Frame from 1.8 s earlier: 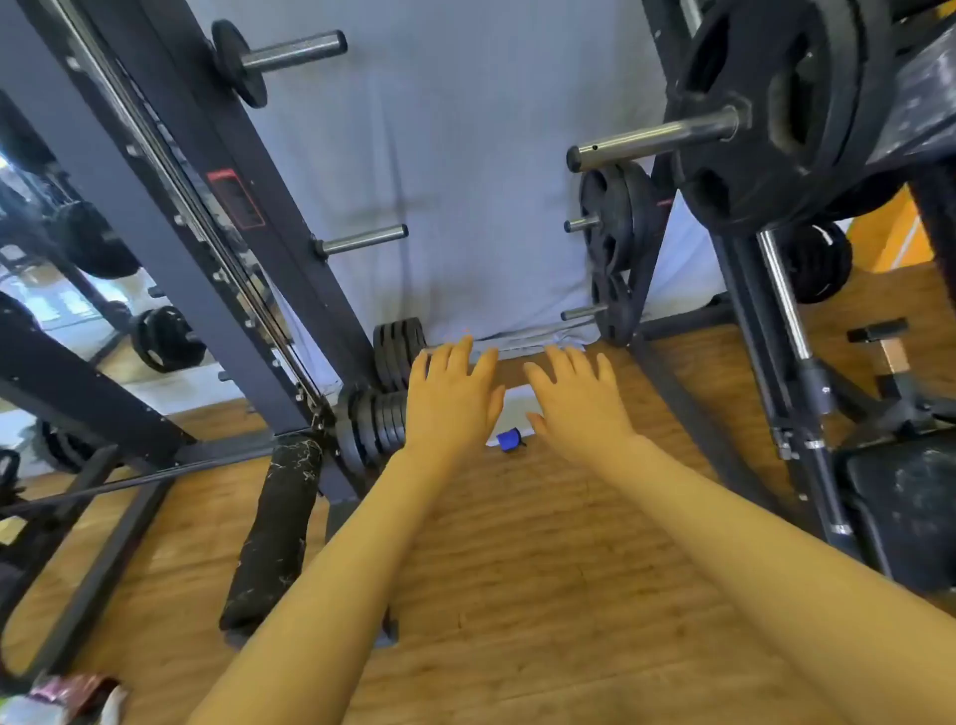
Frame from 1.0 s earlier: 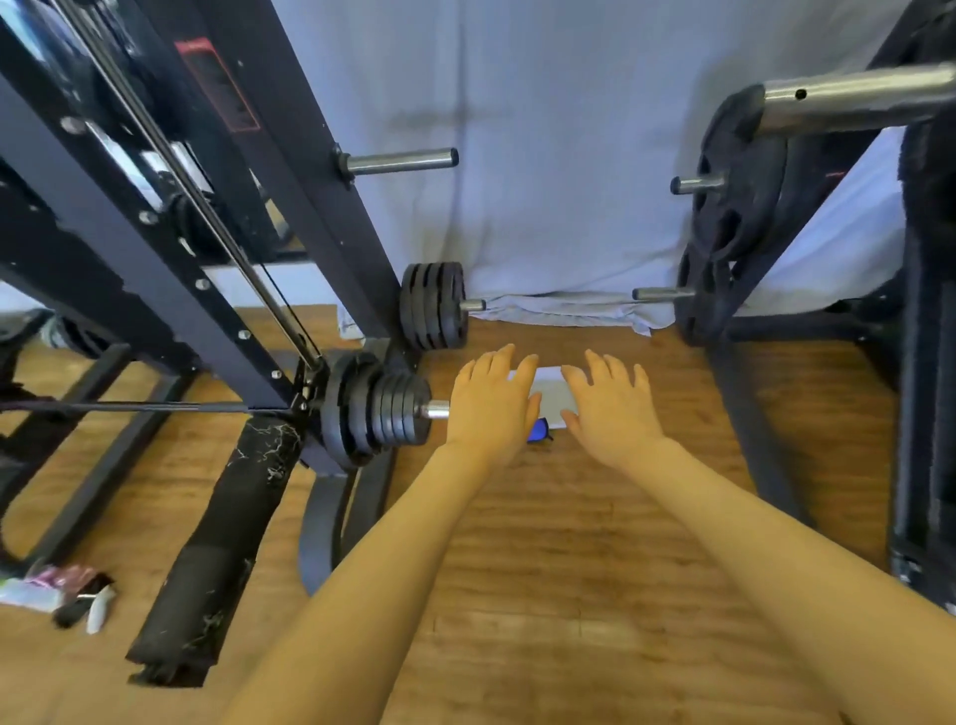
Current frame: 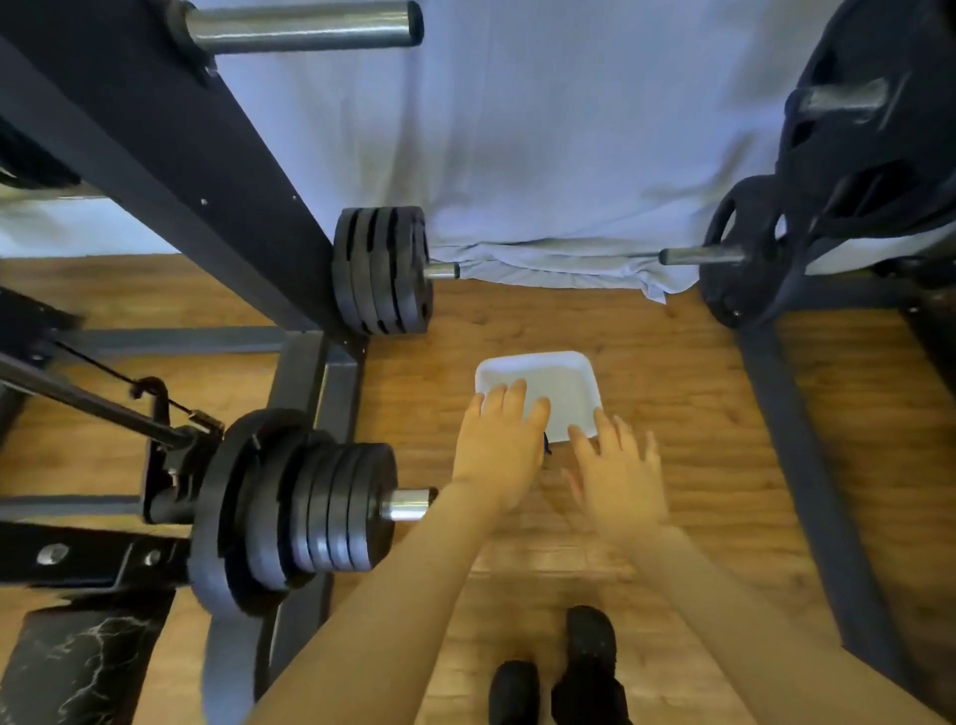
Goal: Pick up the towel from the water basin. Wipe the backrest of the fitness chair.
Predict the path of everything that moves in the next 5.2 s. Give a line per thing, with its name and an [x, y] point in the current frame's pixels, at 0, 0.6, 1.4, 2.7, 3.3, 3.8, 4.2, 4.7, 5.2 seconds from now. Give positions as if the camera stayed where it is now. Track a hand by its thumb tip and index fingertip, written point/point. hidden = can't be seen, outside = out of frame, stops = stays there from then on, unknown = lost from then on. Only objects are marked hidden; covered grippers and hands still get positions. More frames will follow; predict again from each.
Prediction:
blue towel with black trim: [545, 445] [545, 445] [541, 442] [557, 466] outside hidden hidden hidden hidden
left hand: [534, 438]/[535, 398] [542, 455]/[539, 430] [548, 446]/[537, 427] [555, 453]/[547, 465] [626, 721]/[576, 676] unknown
right hand: [571, 498]/[582, 452] [575, 470]/[579, 443] [561, 453]/[559, 430] [571, 468]/[569, 434] [689, 704]/[685, 600] unknown

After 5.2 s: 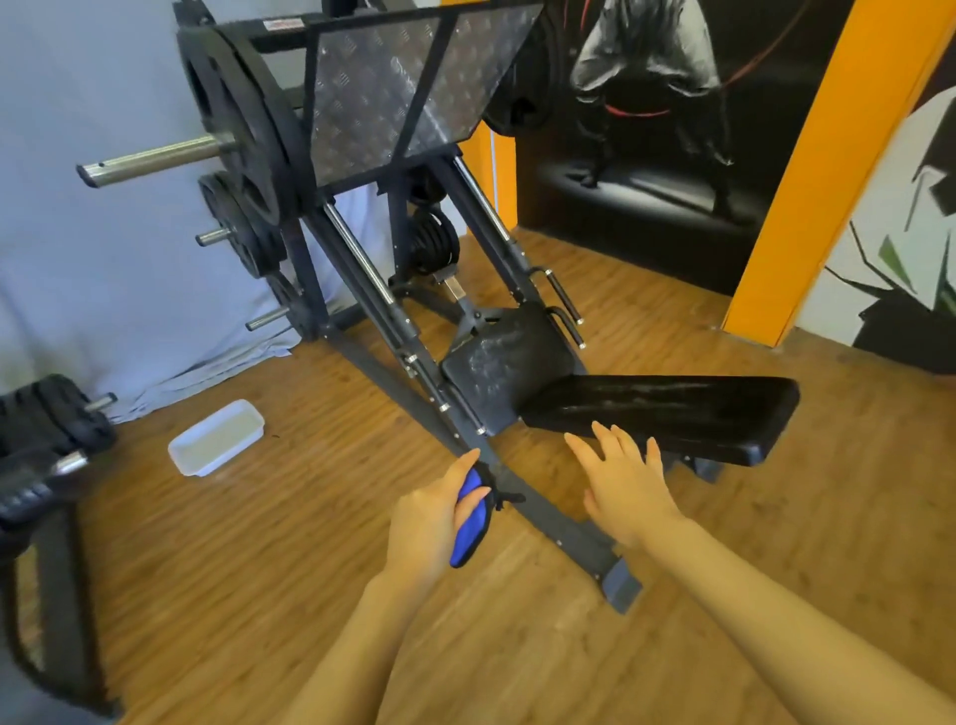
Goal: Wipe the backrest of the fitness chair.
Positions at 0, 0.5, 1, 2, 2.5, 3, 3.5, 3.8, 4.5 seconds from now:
blue towel with black trim: [474, 516] [491, 401] [510, 330] [621, 311] [703, 349] [735, 390] stops
left hand: [485, 482]/[470, 442] [500, 378]/[493, 350] [522, 309]/[520, 290] [629, 314]/[642, 302] [714, 347]/[727, 343] [738, 403]/[757, 386] [722, 416]/[752, 397] [726, 413]/[753, 397] [734, 403]/[755, 393]
right hand: [586, 484]/[571, 423] [573, 397]/[564, 354] [575, 349]/[573, 317] [658, 374]/[680, 352] [710, 393]/[735, 396] [721, 416]/[747, 417] [720, 415]/[752, 416] [718, 409]/[755, 413] [719, 407]/[759, 416]

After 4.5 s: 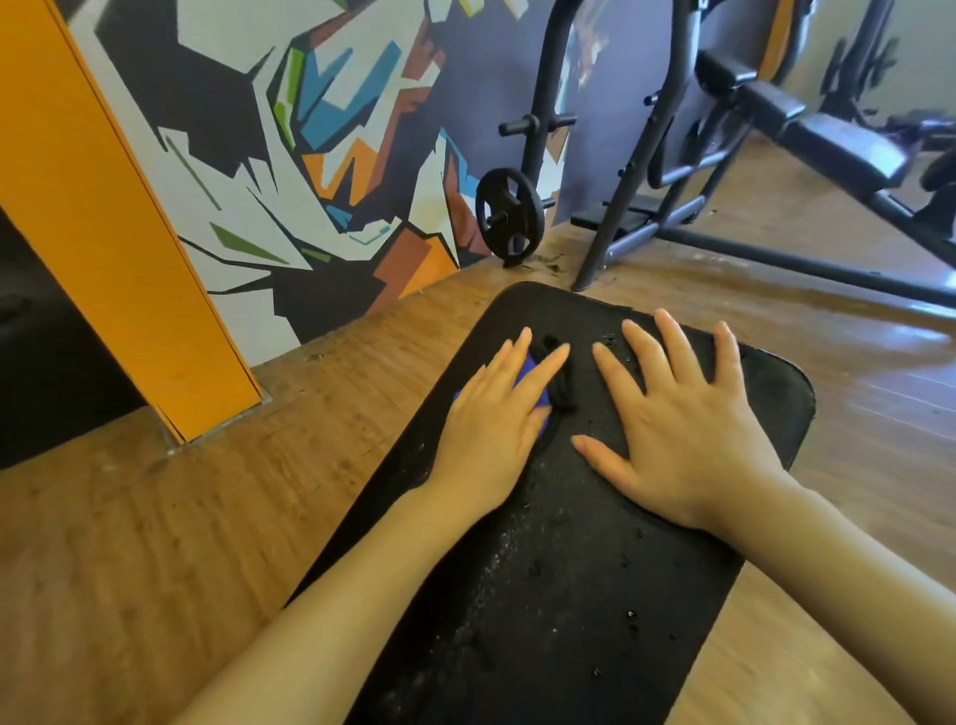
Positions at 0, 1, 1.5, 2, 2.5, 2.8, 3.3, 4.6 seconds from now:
blue towel with black trim: [530, 384] [524, 301] [511, 340] [451, 427] [539, 314] [469, 449] [541, 329] [486, 474]
left hand: [543, 403]/[560, 338] [528, 313]/[540, 270] [513, 345]/[527, 293] [454, 427]/[477, 376] [539, 317]/[555, 272] [478, 454]/[499, 400] [550, 337]/[565, 286] [498, 479]/[518, 417]
right hand: [576, 432]/[613, 361] [547, 427]/[603, 346] [548, 429]/[599, 338] [548, 426]/[607, 347] [545, 426]/[607, 345] [549, 427]/[612, 353] [545, 427]/[602, 337] [560, 428]/[596, 346]

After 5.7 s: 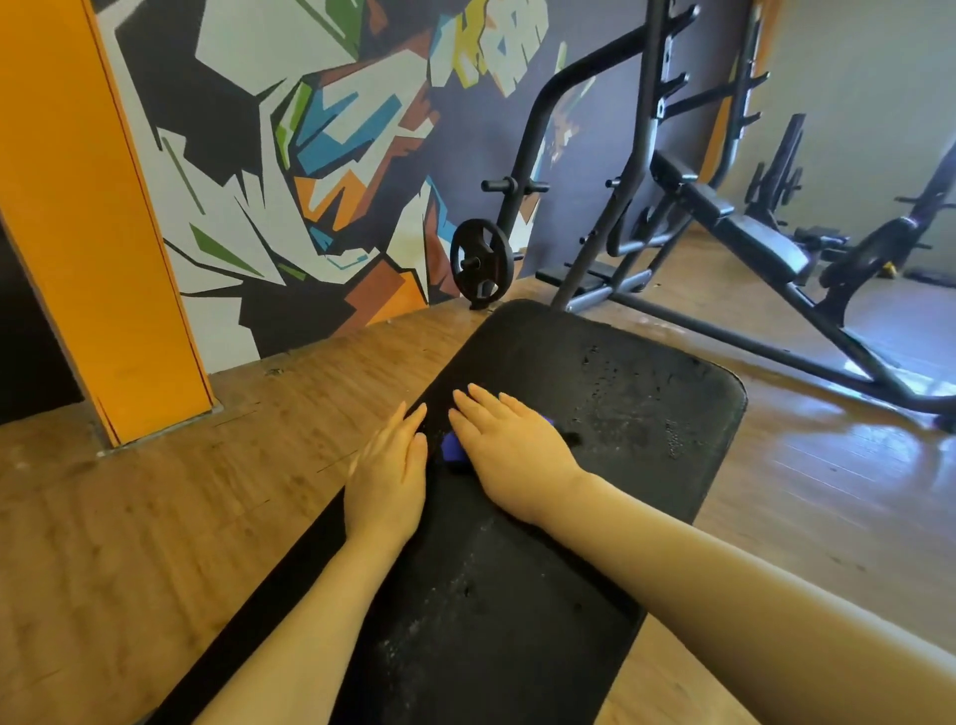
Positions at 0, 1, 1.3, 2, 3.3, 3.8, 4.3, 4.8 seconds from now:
blue towel with black trim: [485, 444] [616, 411] [584, 365] [626, 414] [655, 410] [615, 444] [636, 485] [597, 465]
left hand: [416, 429]/[419, 399] [422, 428]/[422, 402] [433, 435]/[424, 401] [483, 440]/[492, 401] stops
right hand: [470, 439]/[447, 390] [621, 402]/[603, 355] [587, 357]/[574, 320] [637, 411]/[609, 359] [665, 405]/[631, 363] [632, 441]/[589, 404] [663, 483]/[605, 445] [611, 460]/[556, 428]

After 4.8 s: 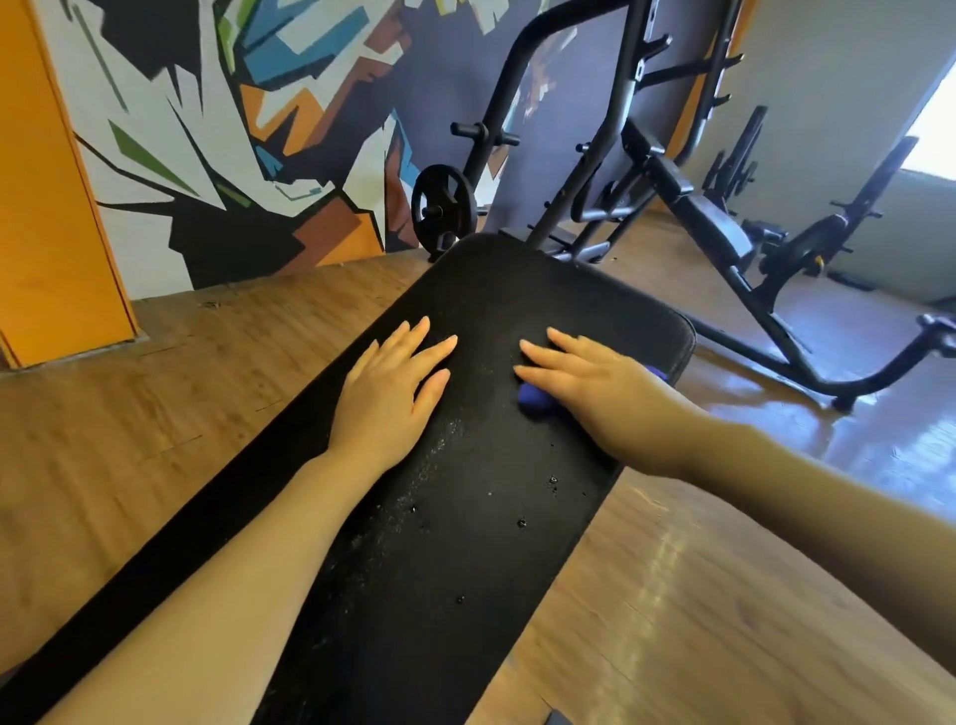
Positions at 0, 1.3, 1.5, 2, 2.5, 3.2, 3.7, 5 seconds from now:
blue towel with black trim: [550, 396] [483, 387] [472, 386] [328, 313] [413, 332] [359, 349] [369, 362] [409, 334]
left hand: [441, 368]/[451, 330] [412, 359]/[404, 305] [386, 358]/[382, 322] [336, 290]/[306, 255] [444, 352]/[438, 305] [339, 367]/[356, 344] [404, 376]/[393, 328] [407, 353]/[414, 311]
right hand: [563, 392]/[513, 359] [480, 399]/[475, 331] [475, 382]/[466, 356] [463, 324]/[444, 282] [473, 329]/[456, 296] stops

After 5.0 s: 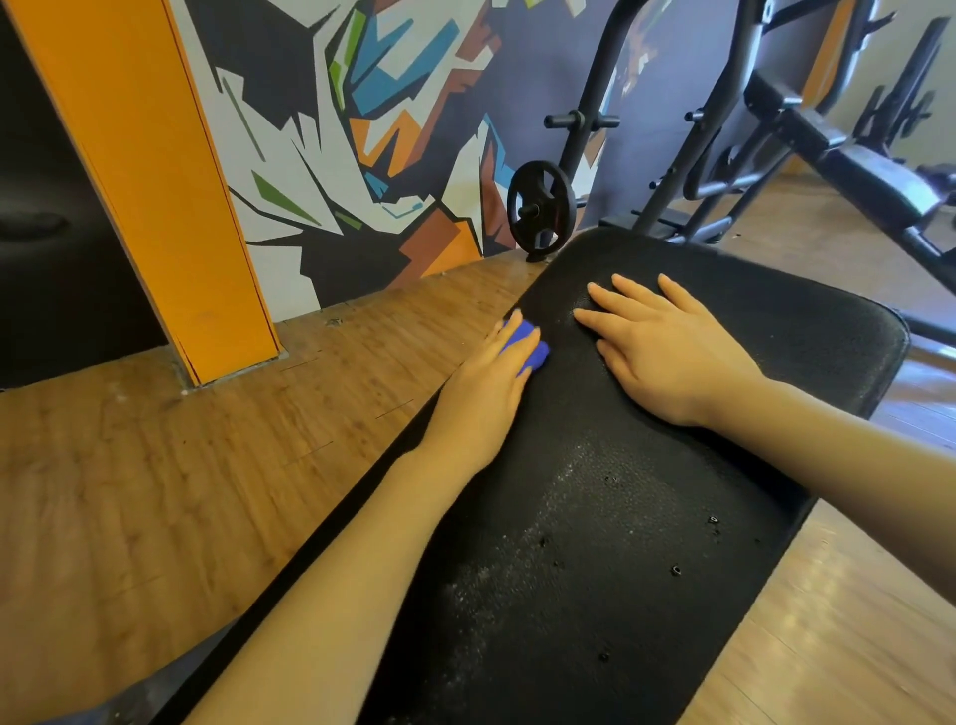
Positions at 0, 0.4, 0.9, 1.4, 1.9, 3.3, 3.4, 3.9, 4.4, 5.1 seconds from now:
blue towel with black trim: [523, 345] [521, 343] [534, 324] [475, 408] [484, 443] [537, 439] [507, 395] [543, 401] [592, 364] [605, 472]
left hand: [521, 366]/[527, 320] [522, 357]/[527, 312] [537, 334]/[539, 293] [476, 425]/[487, 373] [490, 460]/[504, 400] [545, 460]/[528, 446] [512, 428]/[502, 401] [556, 417]/[537, 354] [575, 376]/[575, 322] [573, 493]/[602, 428]
right hand: [595, 336]/[572, 302] [593, 336]/[570, 299] [599, 337]/[608, 264] [599, 335]/[609, 267] [598, 335]/[607, 270] [599, 335]/[607, 268] [599, 335]/[607, 268] [598, 334]/[605, 266] [620, 332]/[594, 298] [628, 333]/[600, 304]

